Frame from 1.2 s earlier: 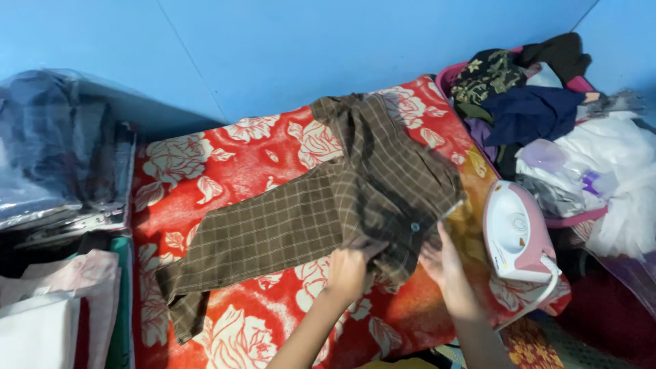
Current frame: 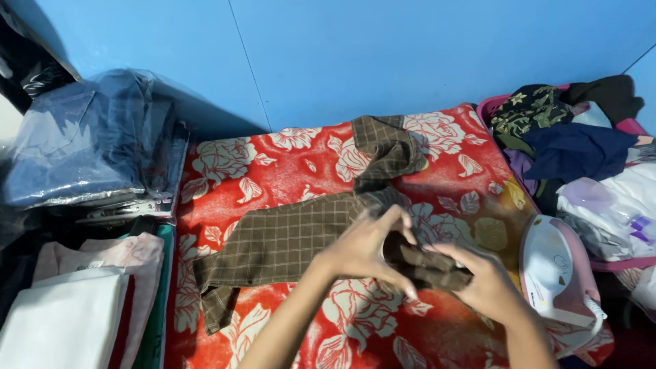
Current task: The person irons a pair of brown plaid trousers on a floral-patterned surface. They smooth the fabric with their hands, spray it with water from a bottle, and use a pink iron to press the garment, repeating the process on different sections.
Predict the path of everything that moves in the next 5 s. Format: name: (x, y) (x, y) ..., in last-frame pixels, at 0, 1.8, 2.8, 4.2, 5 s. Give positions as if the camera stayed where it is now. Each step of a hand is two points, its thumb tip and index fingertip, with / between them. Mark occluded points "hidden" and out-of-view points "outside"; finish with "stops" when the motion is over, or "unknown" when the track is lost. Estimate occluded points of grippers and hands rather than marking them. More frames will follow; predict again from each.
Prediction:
brown plaid trousers: (343, 220) (459, 211) (409, 191) (386, 198) (379, 199)
left hand: (408, 301)/(408, 236) (269, 253)/(262, 243) (311, 239)/(312, 235) (260, 276)/(249, 258) (236, 265)/(230, 280)
right hand: (436, 283)/(429, 248) (629, 91)/outside (431, 181)/(452, 164) (422, 171)/(440, 179) (459, 206)/(457, 213)

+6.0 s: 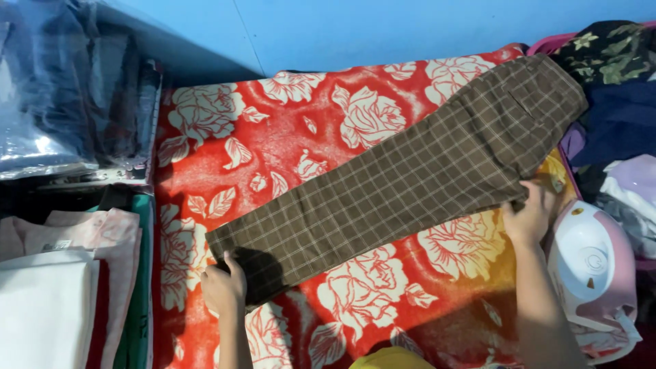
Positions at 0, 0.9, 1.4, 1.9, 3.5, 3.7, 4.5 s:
brown plaid trousers: (405, 184) (391, 192) (393, 207) (378, 207) stops
purple spray bottle: (638, 178) (638, 178) hidden hidden outside outside outside
left hand: (226, 254)/(217, 272) (197, 266)/(190, 279) unknown
right hand: (510, 203)/(524, 182) (499, 224)/(501, 213) (522, 76)/(537, 86) (408, 162)/(399, 141) outside outside (296, 321)/(292, 323)

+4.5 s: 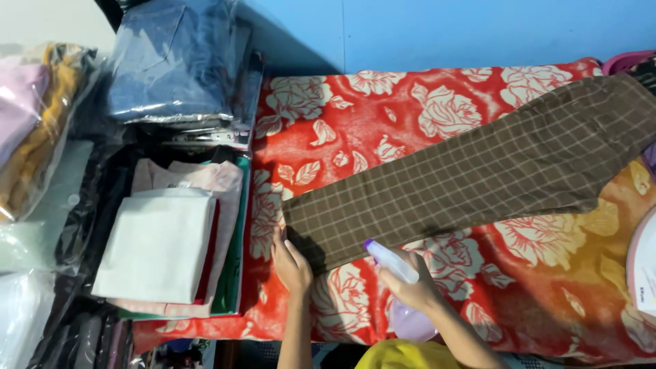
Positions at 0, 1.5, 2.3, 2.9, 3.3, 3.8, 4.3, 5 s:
purple spray bottle: (408, 302) (558, 300) (602, 270) (547, 303) (501, 299) (453, 300) (578, 304) outside
left hand: (286, 243)/(278, 227) (368, 219)/(344, 203) (369, 221)/(345, 205) (362, 225)/(340, 209) (349, 231)/(328, 220) (318, 252)/(299, 244) (389, 231)/(375, 218) (411, 222)/(394, 213)
right hand: (382, 269)/(378, 271) (564, 258)/(554, 255) (614, 225)/(629, 211) (541, 260)/(534, 250) (488, 261)/(478, 257) (431, 271)/(425, 272) (576, 257)/(574, 252) outside

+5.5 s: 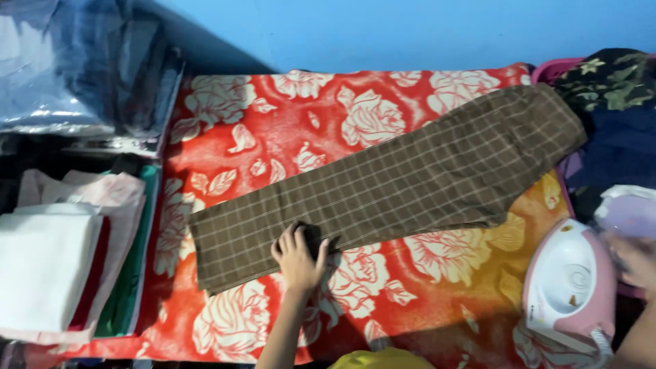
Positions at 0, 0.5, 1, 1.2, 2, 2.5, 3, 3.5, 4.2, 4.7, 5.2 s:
pink and white iron: (570, 285) (352, 294) (168, 251) (148, 260) (148, 267) (149, 274) (146, 250) (168, 247) (167, 256) (147, 265) (206, 238)
left hand: (328, 242)/(303, 228) (263, 255)/(234, 235) (213, 311)/(206, 284) (206, 313)/(204, 292) (197, 244)/(207, 227) (199, 244)/(198, 224) (198, 246)/(192, 225) (195, 245)/(189, 227) (185, 241)/(176, 222) (186, 238)/(174, 221) (233, 240)/(214, 214)

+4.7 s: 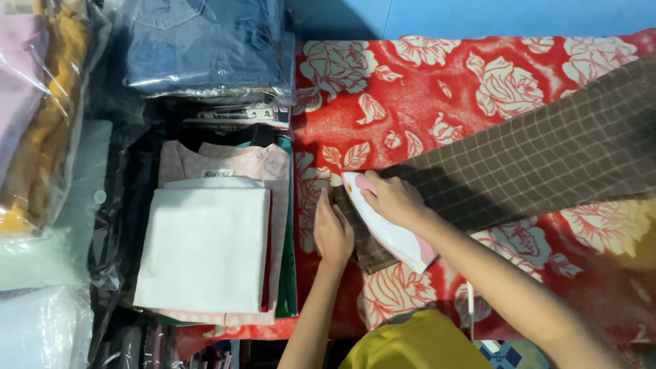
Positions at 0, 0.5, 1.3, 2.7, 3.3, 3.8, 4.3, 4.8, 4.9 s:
pink and white iron: (390, 222) (487, 189) (444, 167) (539, 138) (525, 175) (526, 169) (504, 172) (485, 182) (476, 188)
left hand: (335, 209)/(324, 190) (381, 210)/(356, 184) (381, 209)/(356, 184) (401, 206)/(368, 177) (400, 208)/(366, 178) (391, 210)/(360, 182) (373, 210)/(355, 186) (368, 210)/(353, 188) (367, 211)/(353, 188)
right hand: (364, 192)/(368, 182) (445, 161)/(455, 149) (401, 162)/(420, 157) (496, 118)/(520, 120) (485, 189)/(502, 180) (479, 154)/(504, 157) (458, 169)/(477, 166) (440, 164)/(455, 162) (430, 185)/(441, 181)

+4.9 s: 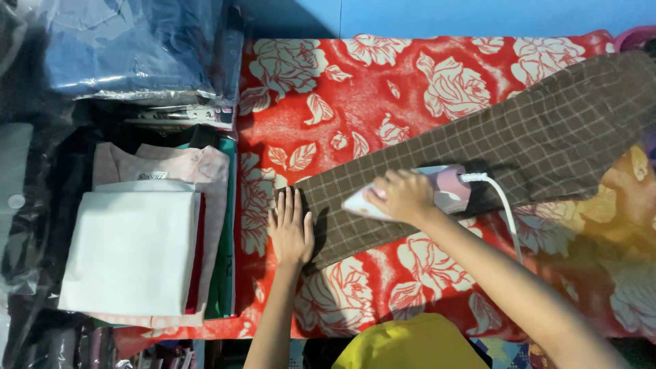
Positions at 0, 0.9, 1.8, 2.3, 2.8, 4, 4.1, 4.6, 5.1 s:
brown plaid trousers: (461, 159) (461, 159) (461, 159) (461, 159) (461, 159) (461, 159) (461, 159) (480, 160) (477, 167)
pink and white iron: (410, 195) (381, 198) (349, 198) (355, 206) (432, 183) (390, 186) (394, 182) (479, 221) (504, 280)
left hand: (310, 214)/(298, 192) (294, 213)/(282, 193) (277, 221)/(261, 197) (266, 213)/(267, 196) (341, 210)/(319, 184) (327, 212)/(312, 189) (327, 212)/(310, 190) (303, 221)/(277, 215) (295, 201)/(284, 206)
right hand: (366, 190)/(379, 187) (334, 219)/(342, 195) (302, 215)/(310, 192) (311, 230)/(315, 207) (394, 201)/(397, 179) (348, 194)/(349, 176) (353, 191)/(354, 172) (445, 209)/(451, 190) (459, 270)/(467, 247)

